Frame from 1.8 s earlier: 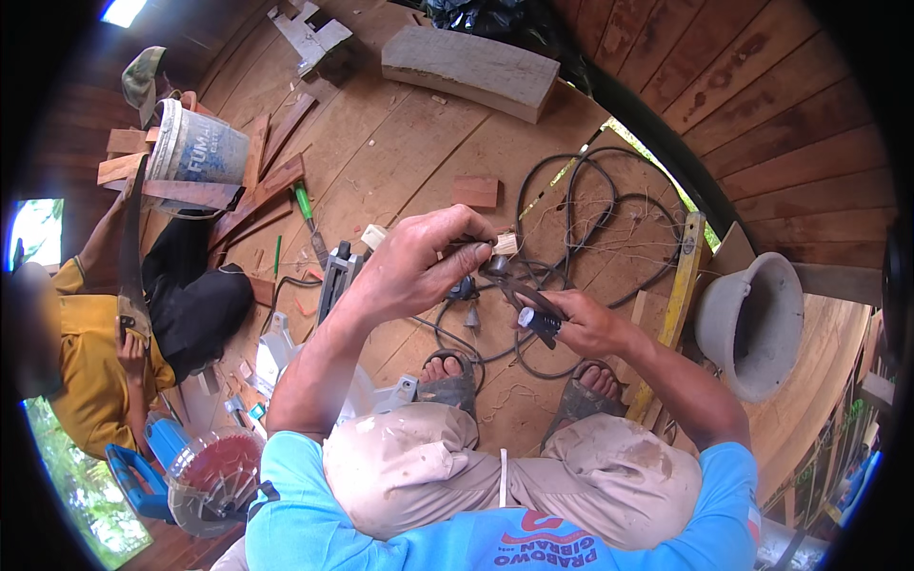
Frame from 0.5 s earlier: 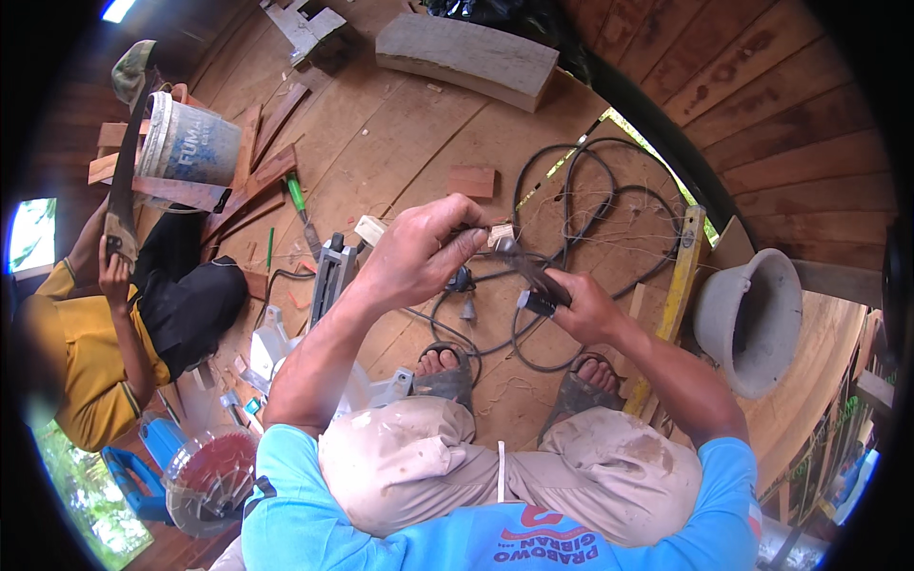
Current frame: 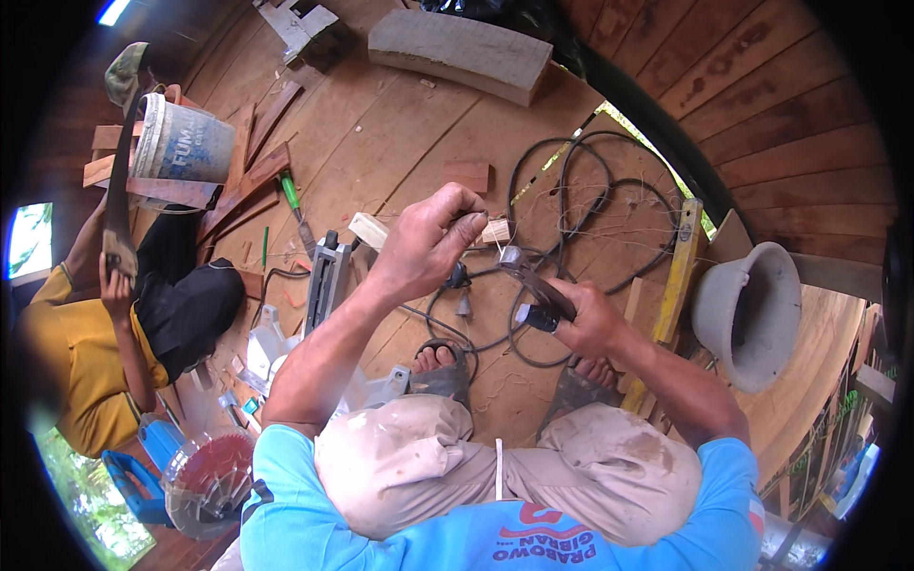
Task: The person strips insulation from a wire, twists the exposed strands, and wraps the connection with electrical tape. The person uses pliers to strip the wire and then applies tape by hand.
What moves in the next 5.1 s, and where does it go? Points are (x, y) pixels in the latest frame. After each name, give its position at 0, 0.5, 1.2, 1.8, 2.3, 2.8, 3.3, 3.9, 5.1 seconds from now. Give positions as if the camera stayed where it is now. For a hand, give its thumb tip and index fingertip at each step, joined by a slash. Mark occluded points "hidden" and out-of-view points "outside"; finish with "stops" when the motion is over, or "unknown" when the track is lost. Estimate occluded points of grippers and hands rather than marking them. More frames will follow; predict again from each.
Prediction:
dark metal pincer pliers: (537, 284) (522, 283) (516, 267) (476, 266) (469, 265) (445, 257) (471, 260) (519, 264) (561, 256)
thin pale wire: (488, 217) (492, 205) (477, 190) (405, 160) (365, 199) (305, 245) (387, 209) (444, 212) (520, 195)
left hand: (479, 219)/(471, 215) (483, 205)/(487, 207) (471, 197)/(478, 190) (397, 175)/(394, 145) (359, 217)/(342, 168) (321, 274)/(296, 203) (343, 241)/(372, 200) (417, 214)/(409, 189) (505, 210)/(505, 179)
right hand: (535, 318)/(535, 308) (528, 309)/(508, 307) (532, 306)/(493, 296) (501, 281)/(445, 289) (503, 296)/(441, 293) (495, 320)/(437, 301) (479, 333)/(489, 306) (525, 317)/(521, 302) (544, 324)/(558, 305)

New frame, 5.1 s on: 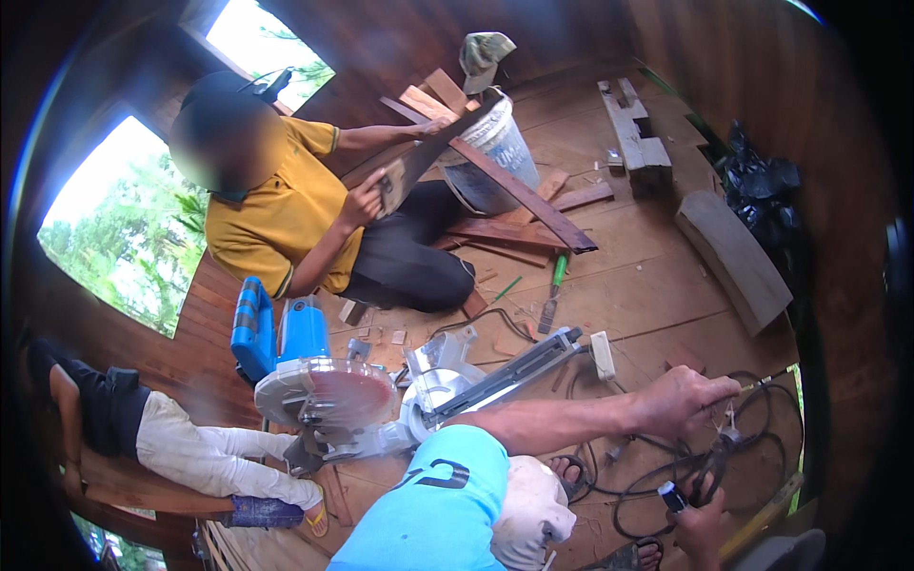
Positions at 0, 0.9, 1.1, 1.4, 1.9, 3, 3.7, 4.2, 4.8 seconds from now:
dark metal pincer pliers: (717, 460) (696, 473) (690, 480) (676, 496) (665, 508) (736, 492) (724, 505) (725, 501) (700, 507)
thin pale wire: (734, 407) (726, 417) (692, 433) (679, 431) (694, 419) (693, 410) (665, 394) (695, 488) (683, 483)
left hand: (720, 410)/(733, 392) (711, 399)/(733, 377) (687, 399)/(699, 371) (655, 399)/(654, 392) (671, 396)/(671, 388) (655, 305)/(657, 300) (588, 233)/(588, 227) (673, 488)/(698, 480) (674, 481)/(676, 475)
right hand: (674, 496)/(690, 489) (696, 487)/(674, 463) (686, 491)/(671, 469) (664, 512)/(659, 492) (650, 528)/(645, 514) (716, 496)/(700, 503) (705, 513)/(694, 514) (705, 512)/(696, 510) (690, 515)/(680, 503)

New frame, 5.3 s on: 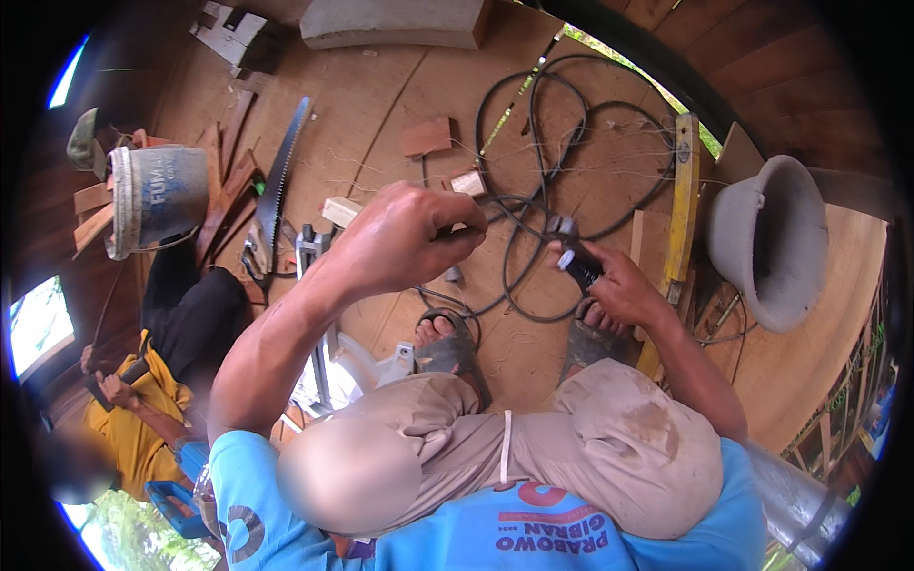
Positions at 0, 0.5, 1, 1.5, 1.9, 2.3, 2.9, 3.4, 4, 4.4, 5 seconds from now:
dark metal pincer pliers: (574, 251) (480, 264) (476, 276) (474, 275) (476, 275) (481, 279) (520, 285) (579, 250) (562, 303) (540, 195) (494, 193)
thin pale wire: (500, 223) (424, 251) (421, 275) (417, 281) (421, 283) (432, 285) (465, 268) (424, 216) (447, 237) (410, 214) (425, 170)
left hand: (474, 240)/(476, 228) (395, 275)/(405, 251) (386, 292)/(401, 271) (380, 307)/(391, 279) (392, 309)/(397, 283) (406, 303)/(416, 286) (442, 274)/(447, 261) (391, 228)/(390, 224) (416, 247)/(414, 234) (367, 228)/(369, 212) (365, 188)/(376, 165)
right hand: (591, 278)/(558, 248) (521, 286)/(463, 252) (517, 299)/(454, 266) (513, 304)/(463, 277) (510, 310)/(477, 283) (501, 303)/(496, 282) (534, 298)/(537, 288) (587, 276)/(581, 259) (548, 317)/(534, 291) (558, 253)/(550, 179) (555, 240)/(508, 155)

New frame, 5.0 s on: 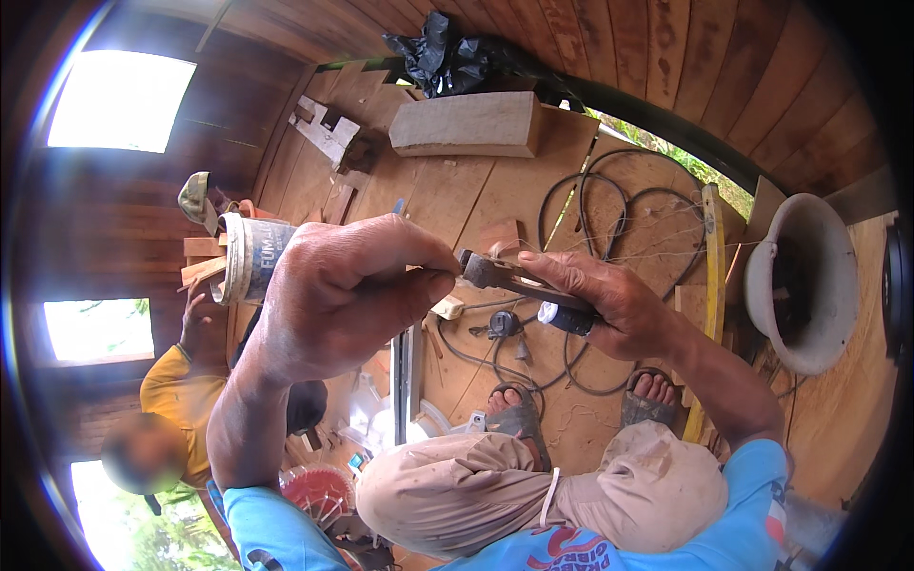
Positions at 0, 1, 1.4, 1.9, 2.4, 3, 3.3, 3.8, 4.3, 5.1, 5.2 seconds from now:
dark metal pincer pliers: (526, 284) (524, 283) (531, 292) (539, 294) (610, 331) (526, 323) (525, 331) (535, 314) (534, 316) (542, 329) (545, 334)
thin pale wire: (461, 276) (464, 264) (474, 273) (489, 277) (477, 275) (466, 296) (467, 298) (478, 293) (473, 290) (494, 288) (499, 295)
left hand: (437, 283)/(440, 274) (442, 271)/(444, 257) (447, 275)/(453, 267) (466, 290)/(470, 287) (459, 276)/(453, 276) (461, 291)/(462, 285) (459, 289)/(466, 284) (466, 289)/(470, 287) (459, 288)/(469, 287) (480, 288)/(484, 289) (485, 294)/(485, 292)
right hand: (577, 315)/(527, 260) (564, 316)/(527, 265) (565, 328)/(555, 289) (564, 326)/(565, 309) (608, 366)/(613, 358) (553, 354)/(519, 312) (554, 362)/(522, 332) (559, 349)/(533, 333) (573, 350)/(540, 336) (542, 379)/(551, 370) (540, 386)/(551, 376)

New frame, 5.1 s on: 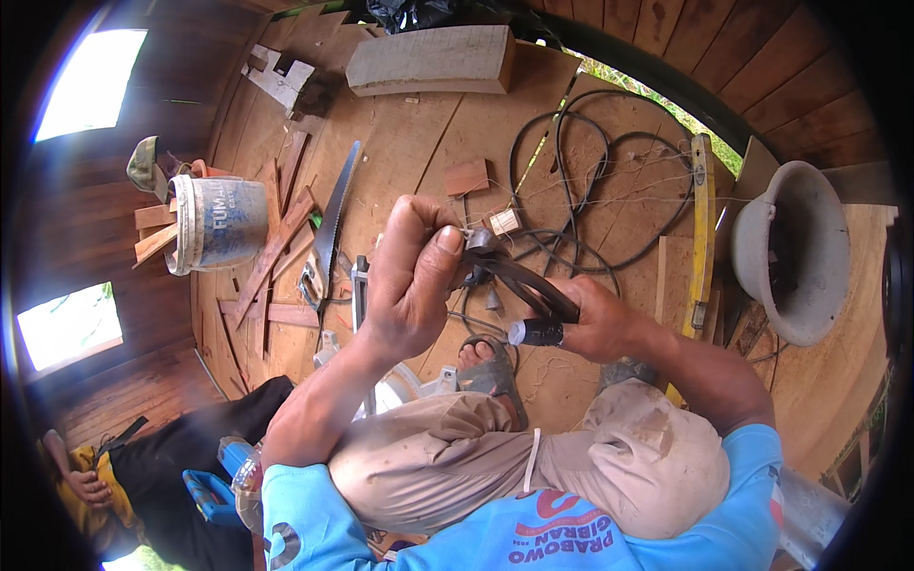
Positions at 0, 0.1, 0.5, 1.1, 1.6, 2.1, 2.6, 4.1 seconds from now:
dark metal pincer pliers: (521, 280) (524, 285) (557, 291) (585, 226) (637, 205) (671, 216) (836, 306) (617, 274)
thin pale wire: (466, 231) (472, 240) (468, 268) (501, 188) (587, 184) (626, 182) (836, 164) (451, 188)
left hand: (449, 231)/(453, 232) (456, 240)/(455, 236) (418, 291)/(421, 276) (464, 186)/(476, 191) (565, 174)/(569, 180) (606, 167)/(614, 178) (829, 171)/(827, 178) (403, 209)/(398, 203)
right hand: (523, 338)/(532, 326) (521, 346)/(532, 333) (560, 342)/(570, 334) (555, 278)/(528, 256) (592, 250)/(574, 254) (619, 266)/(605, 261) (807, 303)/(798, 289) (621, 298)/(634, 282)

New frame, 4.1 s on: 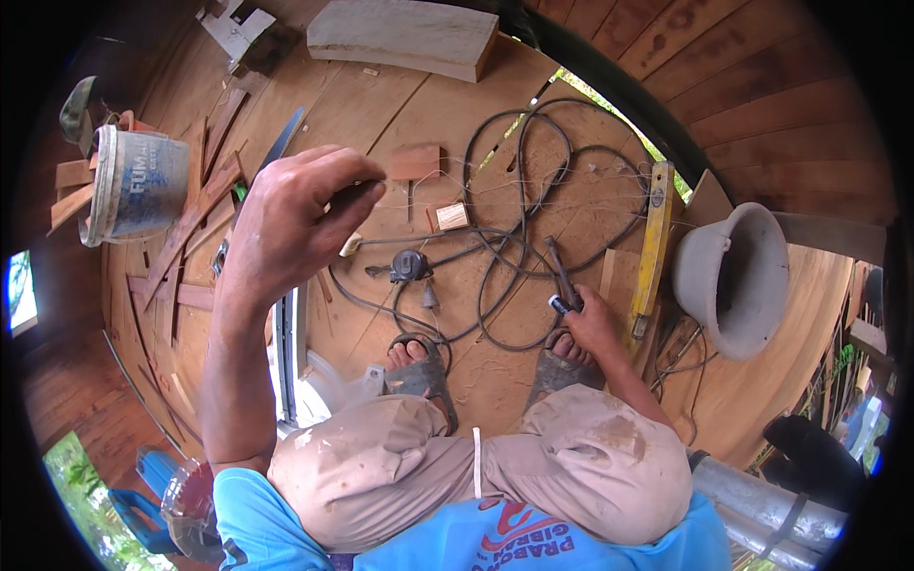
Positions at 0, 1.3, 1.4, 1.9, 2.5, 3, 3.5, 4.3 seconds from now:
thin pale wire: (436, 174) (463, 169) (466, 164) (459, 138) (503, 103) (606, 136) (631, 169) (610, 177)
left hand: (375, 190)/(367, 182) (291, 178)/(286, 179) (285, 180)/(280, 180) (270, 180)/(273, 184) (265, 186)/(272, 186) (275, 183)/(272, 174) (643, 197)/(626, 133) (573, 190)/(567, 185)
right hand: (562, 304)/(575, 289) (660, 181)/(665, 211) (666, 175)/(673, 205) (721, 140)/(722, 181) (845, 160)/(838, 171) (802, 136)/(796, 169) (678, 146)/(656, 192) (694, 166)/(667, 176)

